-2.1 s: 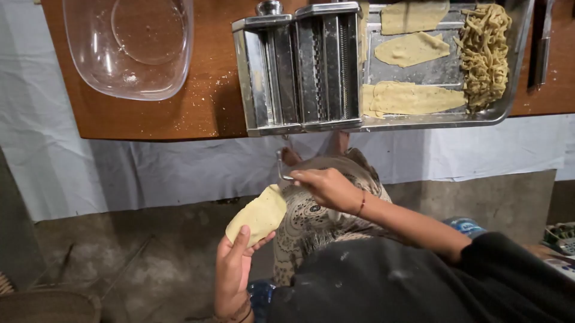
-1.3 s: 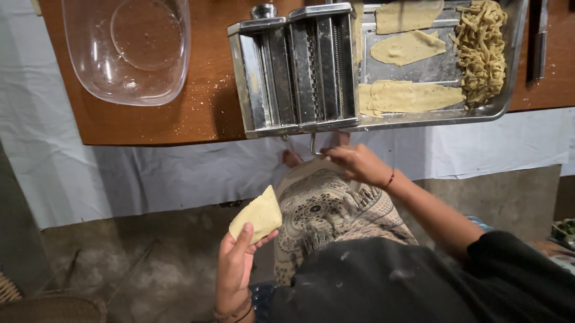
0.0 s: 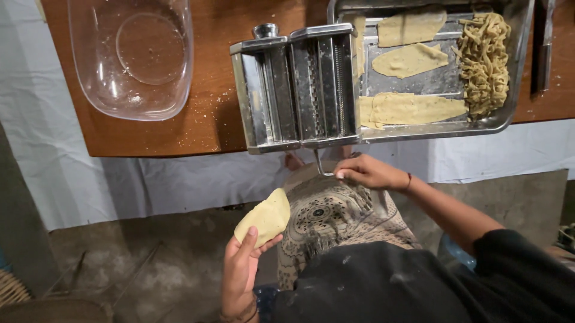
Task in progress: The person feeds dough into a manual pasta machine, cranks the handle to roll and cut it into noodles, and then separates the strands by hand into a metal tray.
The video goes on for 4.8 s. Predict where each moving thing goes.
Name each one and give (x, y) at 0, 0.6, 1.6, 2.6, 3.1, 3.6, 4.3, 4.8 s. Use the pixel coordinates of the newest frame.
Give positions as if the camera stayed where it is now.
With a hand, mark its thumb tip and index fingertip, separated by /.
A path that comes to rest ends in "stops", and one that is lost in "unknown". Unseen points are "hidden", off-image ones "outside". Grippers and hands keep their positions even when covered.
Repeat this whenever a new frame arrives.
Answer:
metal crank with white grip: (349, 176) (364, 185) (346, 204) (353, 203) (354, 197) (350, 201) stops
flat dough sheet: (264, 218) (264, 222) (265, 220) (260, 222) (262, 224) (265, 198) (272, 185) (287, 163)
rectangular metal tray: (428, 65) (428, 65) (428, 65) (428, 65) (428, 65) (428, 65) (419, 69) (402, 73)
left hand: (254, 229)/(265, 213) (255, 232)/(265, 215) (255, 229)/(266, 212) (251, 232)/(262, 215) (253, 234)/(263, 218) (257, 218)/(269, 191) (259, 204)/(268, 169) (280, 176)/(291, 145)
right hand: (339, 175)/(340, 185) (340, 182)/(347, 196) (328, 191)/(318, 193) (328, 179)/(325, 169) (323, 165)/(312, 155) (346, 174)/(335, 175) (343, 149)/(341, 155) (338, 157)/(321, 152)

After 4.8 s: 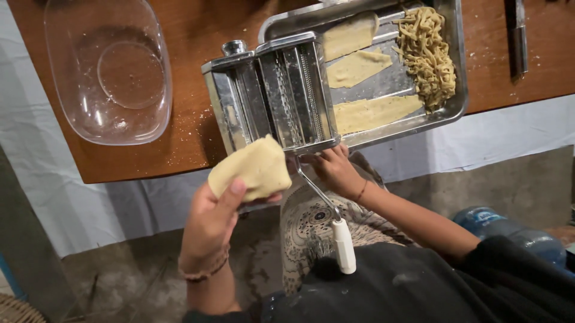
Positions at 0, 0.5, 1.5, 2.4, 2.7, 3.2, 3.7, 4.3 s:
metal crank with white grip: (327, 201) (327, 201) (343, 188) (287, 205) (345, 174) (261, 192) (347, 178) (262, 199)
flat dough sheet: (252, 170) (258, 127) (260, 112) (259, 116) (257, 117) (257, 115) (265, 113) (275, 109)
left hand: (243, 183)/(256, 153) (249, 131)/(258, 115) (254, 111)/(262, 95) (239, 102)/(256, 97) (239, 99)/(252, 102) (246, 115)/(249, 111) (256, 120)/(256, 107) (244, 130)/(249, 115)
right hand: (319, 158)/(301, 155) (331, 183)/(323, 175) (361, 218)/(347, 220) (278, 270)/(279, 258) (359, 216)/(354, 205) (250, 246)/(247, 229) (365, 227)/(354, 217) (253, 260)/(249, 244)

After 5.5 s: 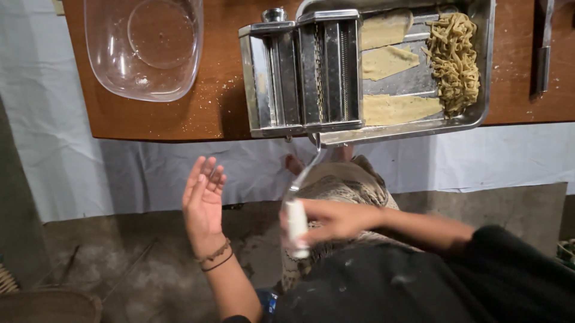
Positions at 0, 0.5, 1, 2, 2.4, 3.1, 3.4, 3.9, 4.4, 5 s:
metal crank with white grip: (299, 181) (351, 160) (314, 163) stops
small bunch of cut noodles: hidden hidden hidden hidden (352, 112) (432, 90) (438, 86) (417, 95) (420, 93) (410, 82)
left hand: (203, 178)/(201, 158) (234, 170)/(234, 153) (279, 172)/(276, 157) (299, 175)/(302, 169) (332, 174)/(340, 169) (412, 86)/(419, 78) (428, 78)/(428, 75) (424, 86)/(411, 76) (428, 97)/(419, 76) (415, 90)/(403, 72)
right hand: (297, 247)/(287, 234) (365, 196)/(354, 184) (346, 176)/(343, 173) (316, 103)/(316, 91) (335, 94)/(329, 88) (454, 95)/(436, 68) (459, 93)/(453, 67) (420, 106)/(413, 81) (435, 96)/(434, 88) (512, 71)/(503, 67)

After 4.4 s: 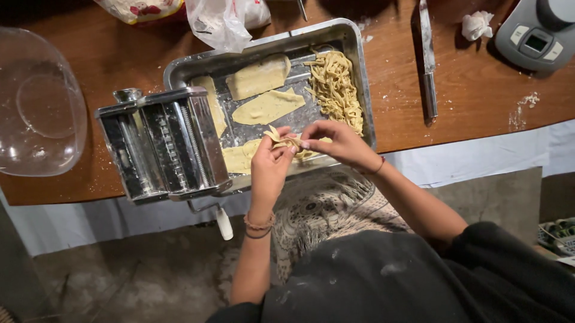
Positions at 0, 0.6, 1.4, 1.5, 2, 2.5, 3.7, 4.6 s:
small bunch of cut noodles: (289, 144) (269, 139) (289, 141) (291, 141) (304, 140) (312, 136) (324, 142) (315, 147)
left hand: (294, 148)/(286, 127) (275, 145)/(267, 126) (291, 143)/(282, 130) (293, 142)/(283, 128) (304, 138)/(294, 124) (310, 135)/(300, 121) (325, 115)/(323, 101) (317, 110)/(325, 95)
right hand: (301, 147)/(299, 139) (357, 124)/(354, 117) (296, 146)/(296, 134) (296, 147)/(297, 137) (304, 146)/(306, 138) (314, 141)/(315, 134) (367, 113)/(363, 106) (323, 147)/(320, 143)

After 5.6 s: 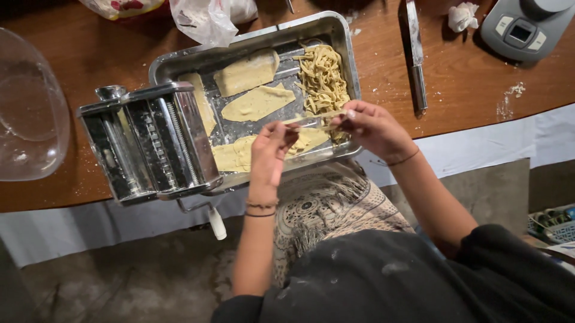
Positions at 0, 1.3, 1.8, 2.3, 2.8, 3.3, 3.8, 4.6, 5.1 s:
small bunch of cut noodles: (313, 118) (306, 141) (300, 141) (298, 142) (303, 134) (310, 134) (316, 114) (341, 101) (285, 144)
left hand: (279, 127)/(282, 125) (306, 114)/(311, 98) (293, 135)/(295, 122) (291, 136)/(295, 124) (306, 133)/(306, 129) (291, 132)/(294, 128) (226, 118)/(230, 116) (328, 113)/(330, 95) (274, 129)/(274, 116)
right hand: (345, 113)/(335, 112) (311, 152)/(306, 143) (309, 144)/(307, 139) (308, 147)/(309, 142) (307, 134)/(308, 121) (327, 128)/(328, 114) (402, 116)/(402, 102) (366, 97)/(370, 86) (289, 146)/(296, 141)

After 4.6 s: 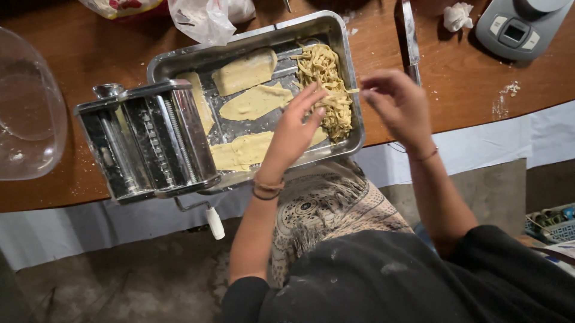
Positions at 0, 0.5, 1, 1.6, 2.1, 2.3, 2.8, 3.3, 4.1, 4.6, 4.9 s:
small bunch of cut noodles: (337, 95) (283, 141) (285, 139) (293, 132) (297, 132) (295, 135) (293, 133) (293, 126) (342, 106) (346, 107) (343, 111)
left hand: (325, 109)/(327, 92) (271, 125)/(271, 113) (276, 138)/(288, 141) (290, 138)/(285, 131) (275, 129)/(277, 122) (276, 124)/(279, 119) (280, 128)/(283, 120) (274, 126)/(278, 120) (227, 129)/(229, 122) (346, 120)/(342, 105) (335, 117)/(335, 110)
right hand: (362, 93)/(366, 81) (287, 144)/(293, 139) (289, 135)/(287, 131) (295, 130)/(293, 124) (305, 130)/(300, 124) (306, 137)/(298, 125) (296, 133)/(293, 129) (295, 138)/(297, 133) (351, 99)/(349, 95) stops

